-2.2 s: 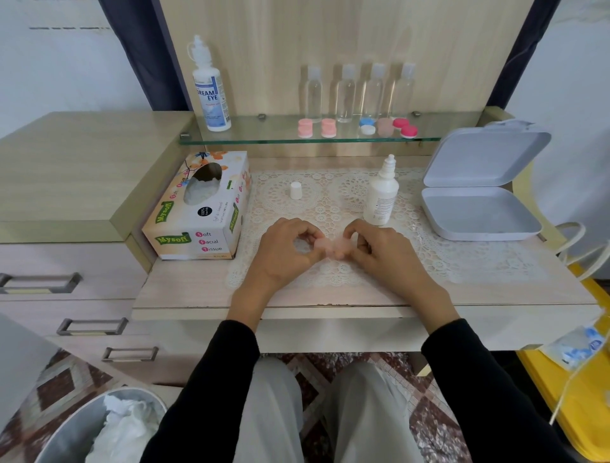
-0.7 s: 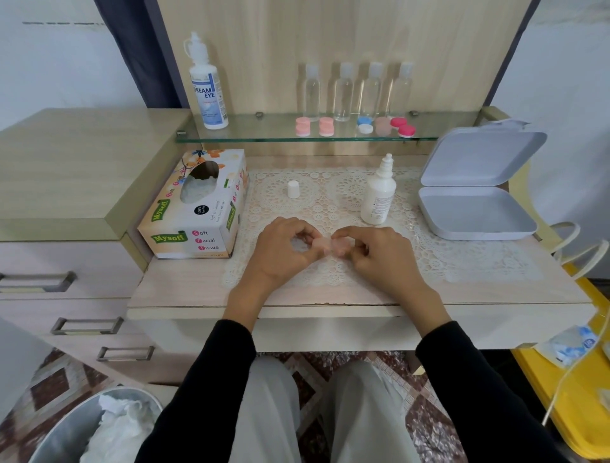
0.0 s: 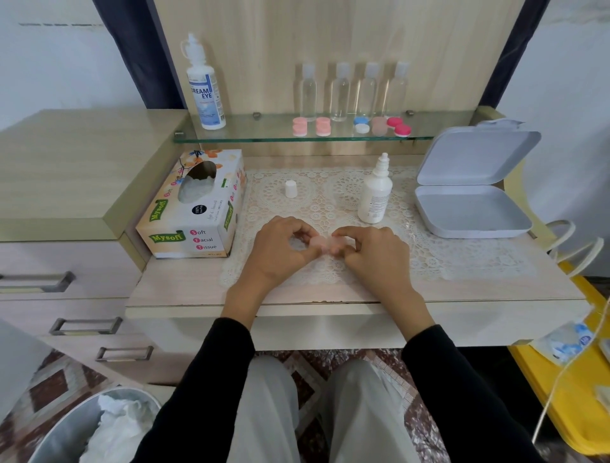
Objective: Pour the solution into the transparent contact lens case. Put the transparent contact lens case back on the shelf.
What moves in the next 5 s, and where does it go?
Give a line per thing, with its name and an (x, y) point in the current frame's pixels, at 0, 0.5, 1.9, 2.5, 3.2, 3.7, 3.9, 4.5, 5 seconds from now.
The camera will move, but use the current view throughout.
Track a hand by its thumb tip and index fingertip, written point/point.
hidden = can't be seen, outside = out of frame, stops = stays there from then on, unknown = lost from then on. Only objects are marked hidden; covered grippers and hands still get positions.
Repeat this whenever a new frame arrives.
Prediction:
translucent pinkish contact lens case: (327, 244) (323, 235) (345, 118) (341, 121) stops
clear base of the blue contact lens case: (362, 127) (362, 127) hidden hidden (359, 123) (339, 163) (333, 214) (326, 237) (327, 237)
blue lens case cap: (361, 120) (361, 120) (361, 120) (361, 120) (356, 114) (329, 158) (323, 210) (317, 233) (318, 235)
white lens case cap: (362, 128) (362, 128) hidden hidden hidden hidden hidden (335, 233) (336, 233)
left hand: (326, 245)/(318, 236) (311, 236)/(306, 221) (303, 229)/(293, 199) (303, 230)/(292, 202) (303, 227)/(292, 198) (305, 228)/(293, 201) (307, 225)/(293, 202) (319, 240)/(318, 215) (322, 237)/(319, 222)
right hand: (336, 242)/(332, 231) (329, 242)/(335, 233) (346, 122)/(357, 121) (336, 119)/(356, 112) (356, 116)/(363, 116) (345, 169)/(337, 160) (347, 216)/(331, 209) (338, 239)/(326, 218) (336, 242)/(328, 228)

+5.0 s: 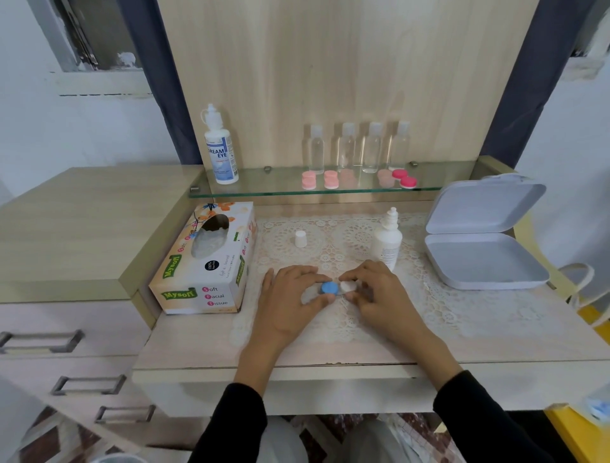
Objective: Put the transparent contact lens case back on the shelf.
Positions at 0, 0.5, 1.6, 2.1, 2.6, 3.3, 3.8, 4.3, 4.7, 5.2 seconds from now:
blue lens case cap: (330, 287) (329, 289) (329, 289) (329, 290) (329, 290) (328, 290) (328, 289) (328, 289) (314, 273) (321, 267)
left hand: (334, 290)/(331, 274) (337, 291)/(329, 277) (334, 289)/(328, 283) (338, 293)/(335, 277) (337, 295)/(336, 280) (346, 295)/(328, 275) (341, 295)/(327, 275) (343, 290)/(322, 283) (317, 277)/(314, 263) (319, 266)/(320, 248)

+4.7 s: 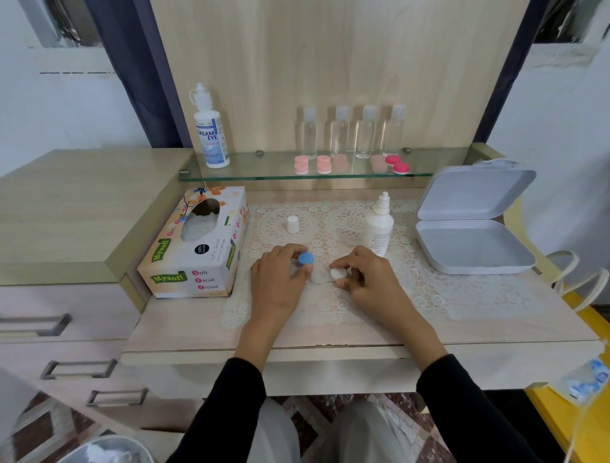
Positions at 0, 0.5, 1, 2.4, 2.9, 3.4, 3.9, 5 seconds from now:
left hand: (309, 262)/(306, 248) (310, 252)/(312, 234) (333, 286)/(325, 266) (332, 283)/(324, 269) (329, 282)/(323, 267) stops
right hand: (339, 280)/(330, 267) (339, 280)/(331, 267) (337, 280)/(331, 267) (323, 284)/(339, 268) (330, 276)/(343, 269) (326, 275)/(343, 269) (330, 275)/(339, 262) (328, 277)/(337, 264)

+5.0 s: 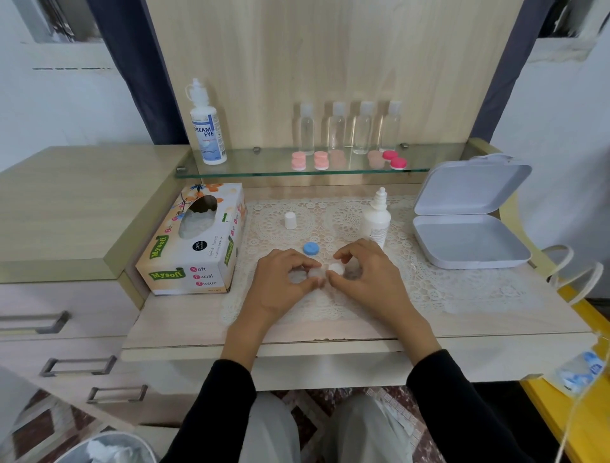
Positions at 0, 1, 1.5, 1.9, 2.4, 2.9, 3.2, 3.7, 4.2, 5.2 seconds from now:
clear base of the blue contact lens case: (326, 273) (326, 273) (326, 273) (325, 273) (325, 273) (326, 271) (328, 269) (371, 253) (449, 237) (457, 243)
white lens case cap: (336, 268) (336, 268) (338, 251) (336, 255) (334, 248) stops
left hand: (325, 278)/(321, 264) (326, 278)/(322, 263) (324, 279)/(321, 264) (326, 278)/(322, 264) (326, 278)/(322, 263) (328, 278)/(293, 231) (331, 277)/(293, 237) (309, 264)/(293, 237) stops
right hand: (326, 272)/(335, 260) (325, 274)/(340, 265) (339, 255)/(337, 247) (341, 259)/(343, 258) (350, 267)/(336, 250) (332, 279)/(335, 266) (333, 277)/(340, 265) (376, 265)/(380, 253) (449, 244)/(460, 237) (454, 249)/(458, 239)

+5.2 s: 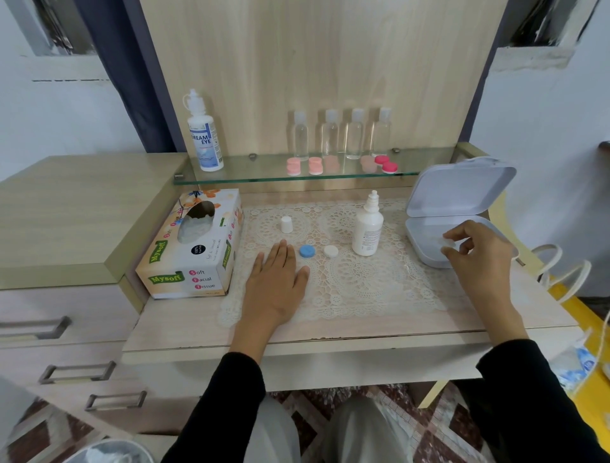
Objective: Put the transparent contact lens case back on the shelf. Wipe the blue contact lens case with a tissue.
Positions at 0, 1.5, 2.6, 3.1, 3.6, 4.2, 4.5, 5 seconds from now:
clear base of the blue contact lens case: (448, 242) (332, 274) stops
white tissue: hidden hidden (207, 224) (206, 219) (203, 201) (200, 211) (199, 221) (188, 188)
left hand: (303, 263)/(289, 239) (304, 263)/(289, 239) (204, 225)/(204, 224) (195, 214)/(191, 216) (187, 194)/(189, 193) (180, 201)/(194, 198) (219, 220)/(208, 223) (169, 176)/(166, 179)
right hand: (445, 249)/(449, 239) (339, 276)/(341, 263) stops

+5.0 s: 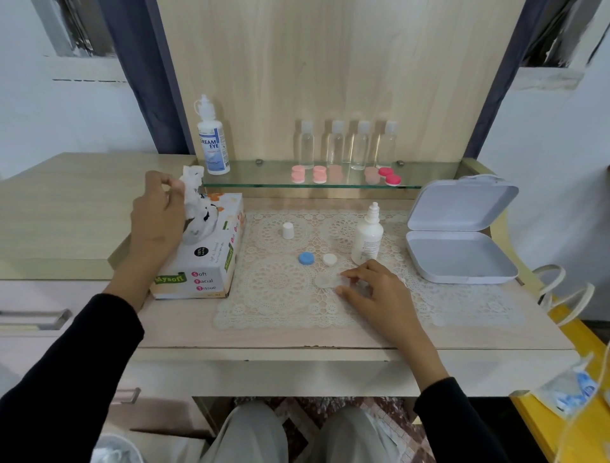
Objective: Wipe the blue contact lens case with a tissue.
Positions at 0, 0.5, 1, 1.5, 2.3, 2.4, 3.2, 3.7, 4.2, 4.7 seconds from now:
white tissue: (193, 191) (239, 193) (312, 279) (325, 273) (326, 281) (324, 280) (330, 274) (312, 279) (337, 279) (334, 276)
left hand: (176, 178)/(172, 181) (232, 197)/(231, 176) (301, 271)/(317, 278) (324, 272)/(331, 268) (318, 281)/(327, 275) (316, 284)/(324, 278) (325, 279)/(334, 271) (329, 287)/(322, 272) (325, 287)/(335, 280) (323, 271)/(331, 273)

